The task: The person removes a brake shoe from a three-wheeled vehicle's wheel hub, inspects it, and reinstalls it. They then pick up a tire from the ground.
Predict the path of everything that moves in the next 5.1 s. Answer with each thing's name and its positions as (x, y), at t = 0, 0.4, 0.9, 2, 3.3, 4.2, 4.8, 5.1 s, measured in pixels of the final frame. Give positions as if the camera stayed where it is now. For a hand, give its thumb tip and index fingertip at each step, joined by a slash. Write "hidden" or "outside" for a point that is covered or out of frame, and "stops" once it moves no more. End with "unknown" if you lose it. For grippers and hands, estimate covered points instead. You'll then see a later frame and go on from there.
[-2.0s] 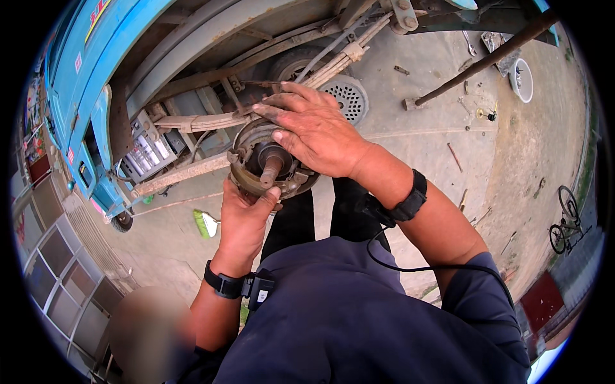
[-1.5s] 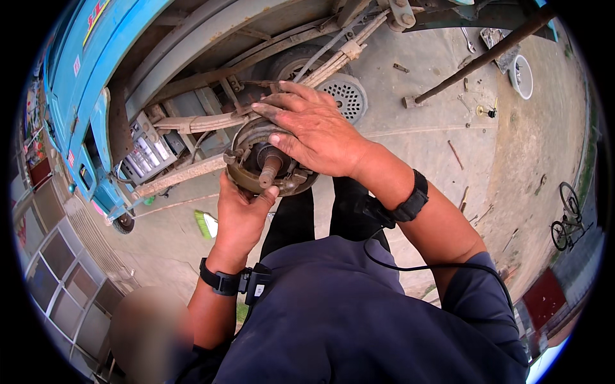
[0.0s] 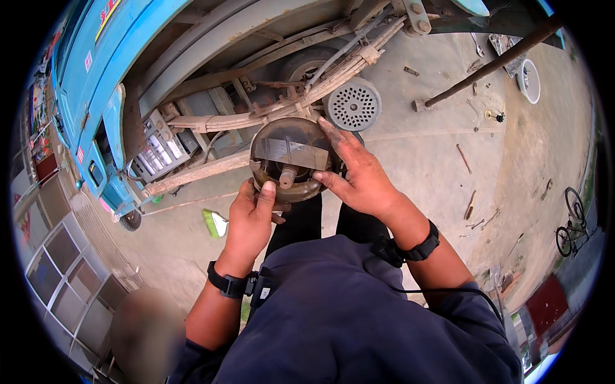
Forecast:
left hand: (273, 182)/(273, 182) (261, 173)/(270, 182) (264, 173)/(268, 172) (269, 177)/(260, 185) (271, 184)/(261, 185) (268, 182)/(258, 173) (266, 161)/(260, 164) (265, 167)/(263, 172)
right hand: (317, 178)/(321, 124) (310, 171)/(299, 126) (312, 158)/(299, 124) (279, 138)/(276, 124) (277, 134)/(284, 129) (279, 136)/(283, 130) (281, 128)/(289, 124) (279, 130)/(288, 125)

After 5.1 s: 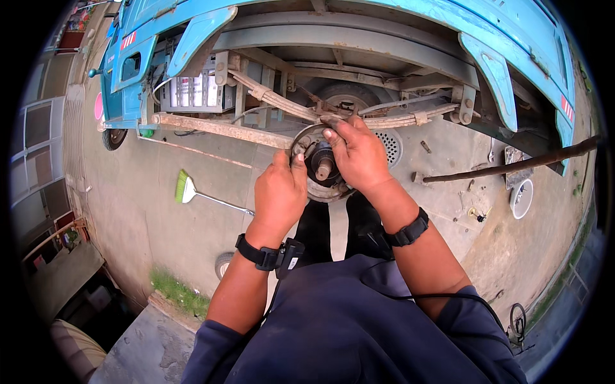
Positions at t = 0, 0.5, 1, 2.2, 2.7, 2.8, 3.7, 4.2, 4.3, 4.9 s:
left hand: (301, 157)/(292, 160) (297, 157)/(289, 168) (294, 156)/(286, 173) (293, 159)/(287, 170) (294, 156)/(281, 161) (293, 155)/(277, 154) (292, 156)/(290, 153) (292, 158)/(290, 154) (294, 158)/(291, 154) (278, 150)/(295, 150)
right hand: (328, 135)/(334, 135) (326, 136)/(331, 135) (323, 138)/(329, 137) (325, 142)/(327, 137) (323, 139)/(328, 136) (324, 138)/(328, 136) (326, 136)/(331, 135) (330, 133)/(336, 132) (332, 132)/(339, 129) (333, 133)/(342, 125)

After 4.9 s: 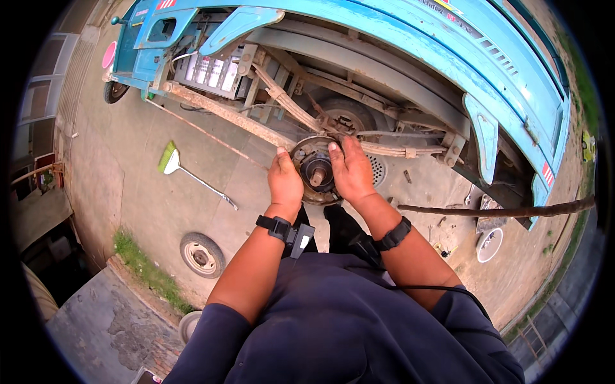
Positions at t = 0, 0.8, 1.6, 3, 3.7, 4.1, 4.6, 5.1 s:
rusty brake shoe assembly: (316, 170) (322, 170) (321, 170) (325, 171) (324, 170) (327, 172) (329, 174) (333, 177)
left hand: (278, 148)/(292, 150) (279, 143)/(298, 145) (278, 143)/(293, 144) (315, 151)/(308, 148) (306, 161)/(307, 156) (308, 165)/(306, 160) (315, 173)/(306, 160) (311, 188)/(312, 175)
right hand: (332, 145)/(341, 140) (336, 146)/(347, 139) (342, 160)/(338, 145) (325, 151)/(340, 141) (326, 150)/(337, 142) (324, 152)/(343, 143) (327, 154)/(340, 146) (358, 146)/(363, 148)

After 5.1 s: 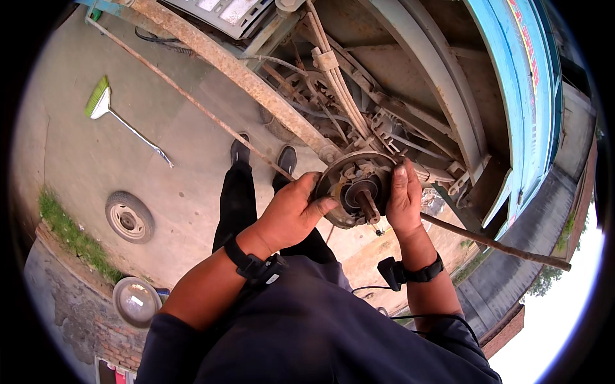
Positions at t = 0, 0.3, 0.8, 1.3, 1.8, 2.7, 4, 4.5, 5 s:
rusty brake shoe assembly: (357, 189) (357, 187) (354, 184) (350, 181) (340, 176) (346, 180) (354, 186) stops
left hand: (332, 201)/(326, 178) (333, 197)/(324, 181) (324, 191)/(316, 175) (320, 194)/(312, 172) (321, 207)/(312, 186) (319, 202)/(312, 186) (320, 200)/(314, 180) (322, 200)/(313, 177) (329, 206)/(320, 185)
right hand: (400, 165)/(387, 157) (400, 163)/(385, 153) (407, 171)/(381, 163) (386, 198)/(376, 176) (331, 217)/(359, 187) (371, 192)/(381, 194) (378, 179)/(385, 165) (368, 165)/(381, 151) (367, 170)/(381, 157)

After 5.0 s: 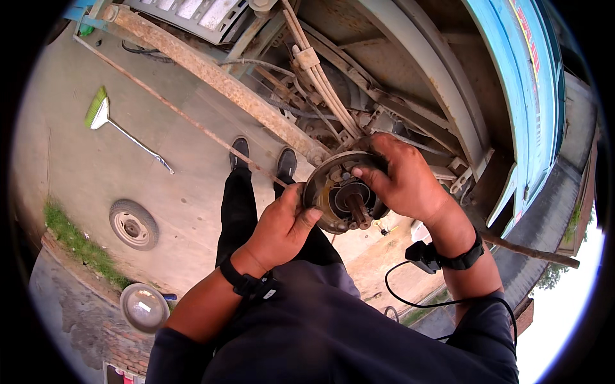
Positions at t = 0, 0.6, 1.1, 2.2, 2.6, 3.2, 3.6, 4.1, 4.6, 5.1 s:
rusty brake shoe assembly: (348, 192) (348, 190) (348, 188) (333, 181) (332, 181) (332, 173) (337, 174) (338, 176) (336, 173) (334, 169)
left hand: (320, 210)/(311, 188) (318, 207)/(311, 187) (314, 201)/(307, 180) (295, 195)/(293, 182) (292, 195)/(291, 186) (297, 191)/(298, 179) (305, 191)/(303, 181) (305, 194)/(303, 184) (307, 192)/(300, 181) (306, 191)/(299, 178)
right hand: (358, 171)/(373, 156) (355, 169)/(367, 162) (376, 159)/(379, 152) (368, 193)/(363, 176) (369, 193)/(361, 178) (345, 212)/(341, 189) (347, 210)/(342, 189) (352, 214)/(343, 185) (352, 210)/(342, 184) (355, 202)/(337, 183)

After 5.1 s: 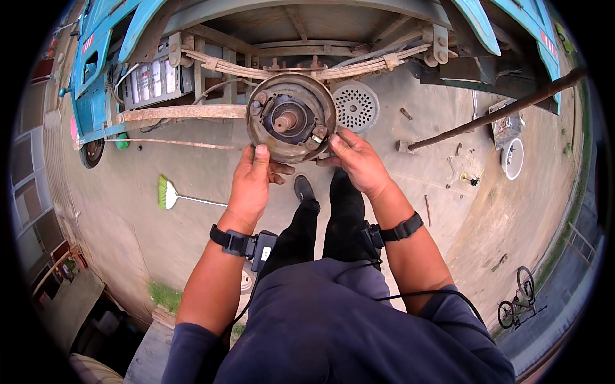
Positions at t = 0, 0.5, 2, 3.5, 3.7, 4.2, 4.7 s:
left hand: (261, 142)/(275, 143) (250, 142)/(270, 146) (255, 141)/(273, 143) (247, 138)/(266, 148) (243, 140)/(260, 149) (217, 217)/(229, 215) (226, 234)/(234, 231)
right hand: (332, 134)/(317, 130) (333, 130)/(312, 128) (317, 100)/(317, 100) (393, 174)/(379, 178) (417, 199)/(407, 202) (436, 219)/(430, 219) (429, 201)/(425, 198)

